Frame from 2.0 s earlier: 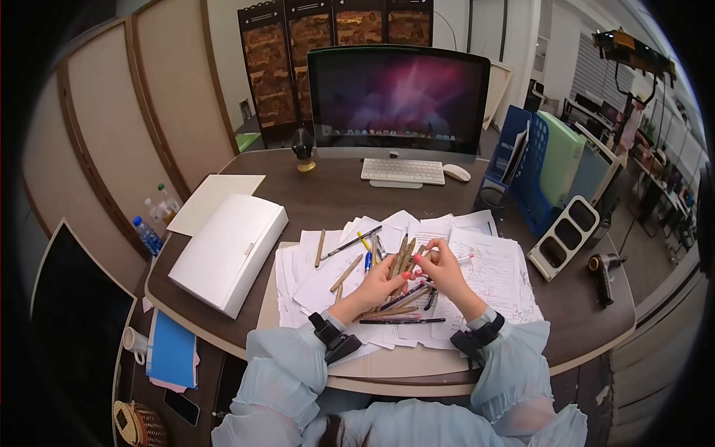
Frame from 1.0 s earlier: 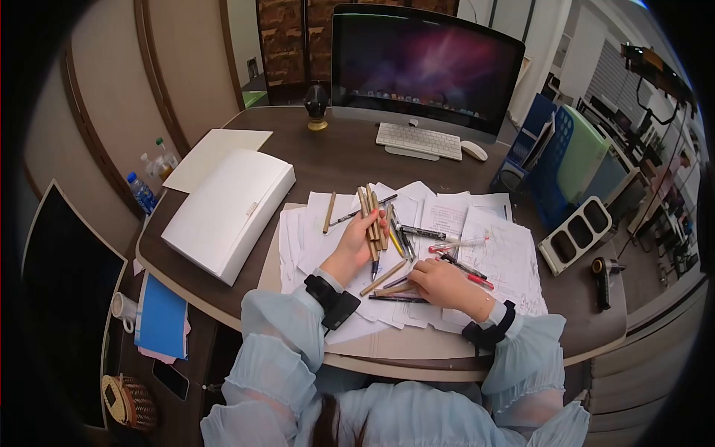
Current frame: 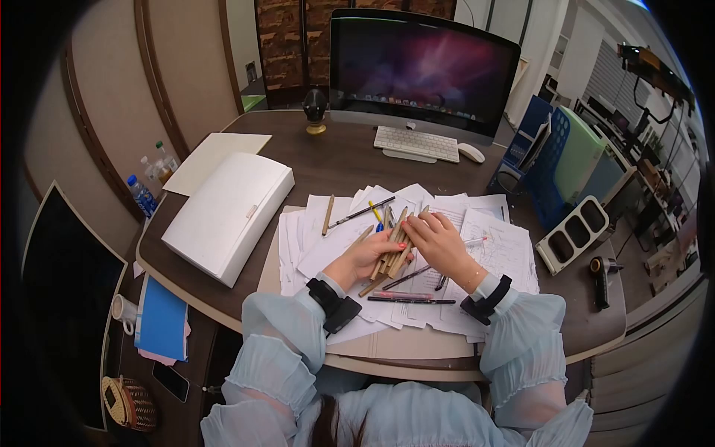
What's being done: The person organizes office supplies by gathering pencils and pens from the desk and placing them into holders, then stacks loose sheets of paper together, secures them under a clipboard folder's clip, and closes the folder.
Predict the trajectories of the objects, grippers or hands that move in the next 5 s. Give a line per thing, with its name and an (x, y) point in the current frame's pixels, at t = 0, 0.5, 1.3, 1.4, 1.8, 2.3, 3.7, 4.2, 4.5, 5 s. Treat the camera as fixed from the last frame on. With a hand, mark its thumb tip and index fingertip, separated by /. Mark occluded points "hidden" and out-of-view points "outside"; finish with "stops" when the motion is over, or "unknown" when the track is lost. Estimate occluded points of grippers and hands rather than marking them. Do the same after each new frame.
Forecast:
bundle of wooden pencils: (393, 242) (360, 208) (385, 219) (386, 221) (326, 201) (315, 201) (327, 201) (361, 207) (377, 223) (378, 217)
wooden pencil: (408, 244) (367, 195) hidden hidden hidden hidden hidden hidden hidden hidden
wooden pencil: (375, 283) (376, 283) (392, 231) (389, 237) hidden hidden hidden hidden hidden hidden
wooden pencil: (360, 239) (360, 239) (360, 239) (360, 239) (360, 239) (360, 239) (344, 277) (370, 234) hidden hidden
wooden pencil: (344, 276) (344, 276) (344, 276) (344, 276) (344, 276) (344, 276) (342, 284) (372, 241) hidden hidden
left hand: (401, 242)/(410, 232) (366, 211)/(371, 198) (392, 232)/(393, 212) (394, 233)/(397, 212) (333, 193)/(334, 189) (318, 191)/(318, 188) (332, 216)/(321, 198) (369, 217)/(370, 204) (395, 240)/(390, 212) (389, 237)/(382, 209)
right hand: (419, 241)/(407, 225) (400, 274)/(398, 272) (410, 216)/(406, 210) (405, 214)/(401, 207) (391, 226)/(391, 211) (373, 230)/(371, 215) (359, 269)/(359, 264) (385, 216)/(385, 212) (396, 218)/(394, 213) (384, 221)/(394, 192)

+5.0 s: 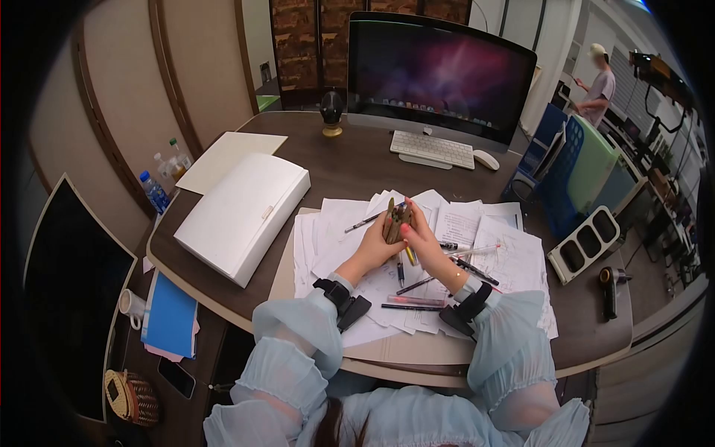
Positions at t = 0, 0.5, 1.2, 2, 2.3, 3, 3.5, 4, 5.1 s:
bundle of wooden pencils: (395, 222) (404, 228) (406, 232) (396, 240) (392, 234) (393, 239) (393, 238) (408, 242) (410, 233)
handful of wooden pencils: hidden hidden hidden (460, 224) (605, 225) (600, 218) (603, 222) stops
left hand: (406, 243)/(399, 215) (409, 253)/(403, 229) (413, 257)/(416, 248) (415, 249)/(415, 243) (411, 240)/(410, 234) (412, 247)/(409, 242) (412, 247)/(410, 241) (416, 258)/(418, 247) (414, 249)/(412, 248)
right hand: (402, 227)/(412, 198) (392, 235)/(401, 210) (405, 238)/(402, 227) (483, 201)/(469, 206) (619, 202)/(611, 211) (597, 210)/(601, 216) (596, 226)/(617, 216) (406, 258)/(400, 233) (406, 230)/(399, 228)

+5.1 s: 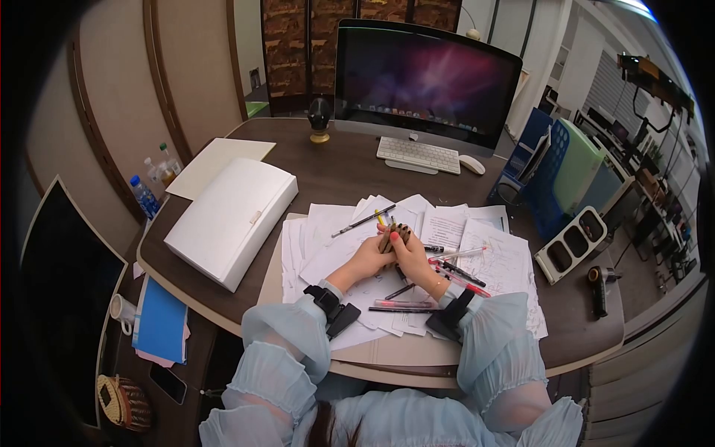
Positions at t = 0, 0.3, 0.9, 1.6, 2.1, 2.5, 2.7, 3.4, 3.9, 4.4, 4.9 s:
bundle of wooden pencils: (395, 237) (398, 236) (379, 237) (369, 228) (370, 229) (369, 229) (369, 229) (385, 248) (396, 248) (561, 252) hidden
handful of wooden pencils: hidden hidden (412, 234) (575, 225) (574, 238) stops
left hand: (400, 252)/(399, 252) (402, 250)/(400, 254) (392, 237)/(393, 238) (384, 232)/(382, 232) (386, 233)/(384, 233) (385, 234)/(384, 233) (385, 232)/(383, 234) (397, 260)/(395, 254) (401, 260)/(400, 246) (400, 252)/(398, 245) (397, 247)/(396, 245)
right hand: (392, 234)/(385, 232) (397, 229)/(385, 232) (413, 218)/(407, 223) (572, 215)/(577, 219) (568, 234)/(576, 232) (573, 235)/(587, 225) (571, 236)/(587, 222) (387, 260)/(386, 239) (406, 254)/(407, 243) (564, 254)/(566, 251) (531, 259)/(538, 249)

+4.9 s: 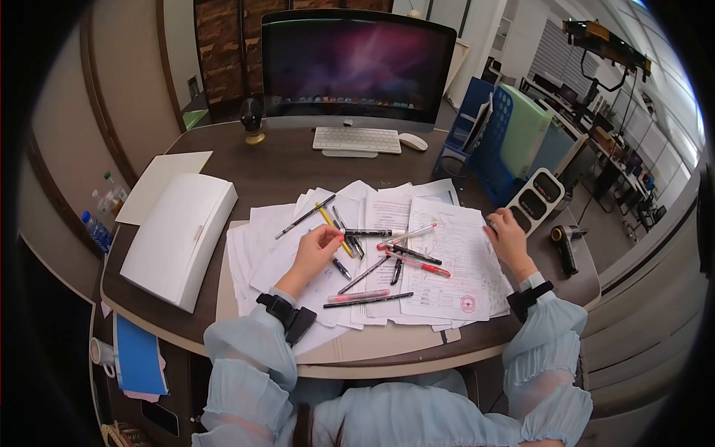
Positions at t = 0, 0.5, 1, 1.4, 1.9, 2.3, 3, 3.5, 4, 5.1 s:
bunch of assorted pens: (382, 246) (387, 248) (372, 259) (356, 246) (331, 253) (320, 234) (412, 166) (437, 199) (331, 220) (480, 125)
few black and pink pens: (364, 298) (364, 298) (364, 298) (364, 298) (364, 298) (364, 298) (373, 305) (312, 223) (323, 215) hidden
left hand: (341, 239)/(341, 236) (334, 235)/(336, 233) (333, 233)/(334, 231) (318, 221)/(320, 220) (290, 212)/(293, 212) (285, 216)/(277, 208) (375, 314)/(368, 297) (316, 210)/(322, 221) (323, 230)/(329, 211) (356, 245)/(327, 207)
right hand: (486, 229)/(492, 219) (417, 257)/(407, 241) (393, 255)/(355, 239) (376, 254)/(361, 241) (322, 256)/(319, 213) (321, 246)/(317, 218) (408, 160)/(419, 143) (430, 196)/(440, 178) (324, 230)/(343, 196) (474, 117)/(495, 113)

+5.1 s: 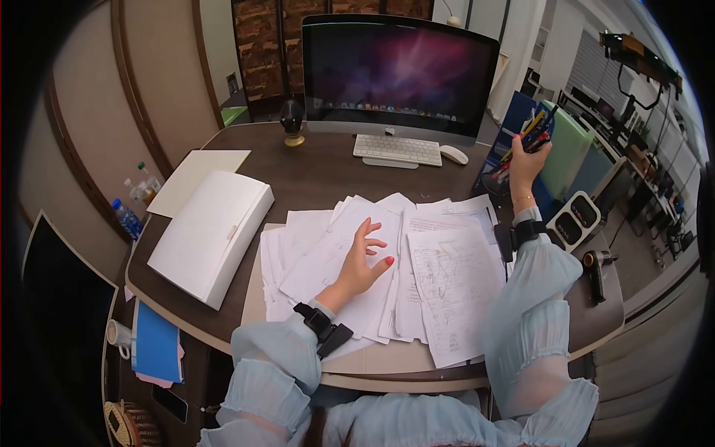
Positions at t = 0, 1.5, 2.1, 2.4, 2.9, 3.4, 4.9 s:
bunch of assorted pens: (524, 145) (506, 185) stops
stack of written paper sheets: (455, 291) (461, 290) (466, 263) (451, 291) (457, 284) (564, 237) (437, 261)
left hand: (391, 260)/(366, 218) (398, 272)/(390, 241) (392, 263)/(384, 242) (401, 274)/(399, 260) (401, 274)/(405, 256) (343, 254)/(323, 223) (324, 256)/(322, 247)
right hand: (517, 136)/(538, 132) (482, 255)/(481, 241) (495, 241)/(498, 249) (480, 269)/(477, 261) (465, 288)/(455, 280) (531, 376)/(524, 361) (463, 243)/(469, 236)

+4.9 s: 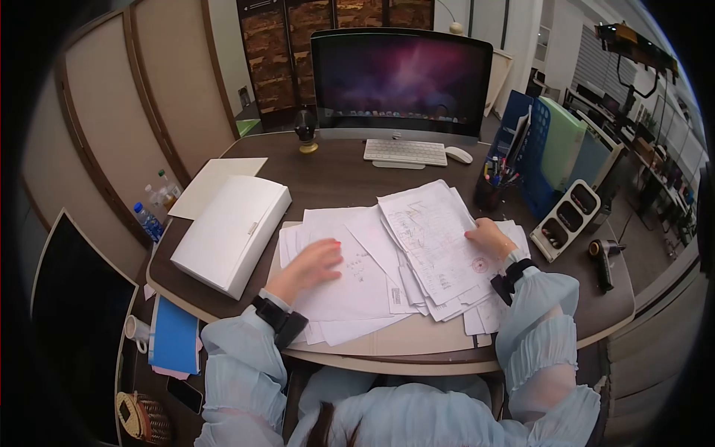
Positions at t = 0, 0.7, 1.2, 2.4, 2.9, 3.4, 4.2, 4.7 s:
stack of written paper sheets: (438, 242) (424, 201) (424, 275) (409, 189) (416, 183) (423, 192) (415, 268) (422, 213)
left hand: (337, 245)/(336, 239) (379, 229)/(381, 219) (369, 256)/(369, 234) (364, 204)/(357, 187) (366, 189)/(362, 177) (371, 210)/(371, 195) (380, 249)/(377, 234) (371, 185)/(371, 169)
right hand: (467, 234)/(474, 228) (466, 216)/(464, 199) (455, 233)/(462, 201) (457, 197)/(454, 189) (466, 187)/(465, 176) (475, 194)/(470, 188) (449, 236)/(449, 228) (508, 201)/(517, 172)

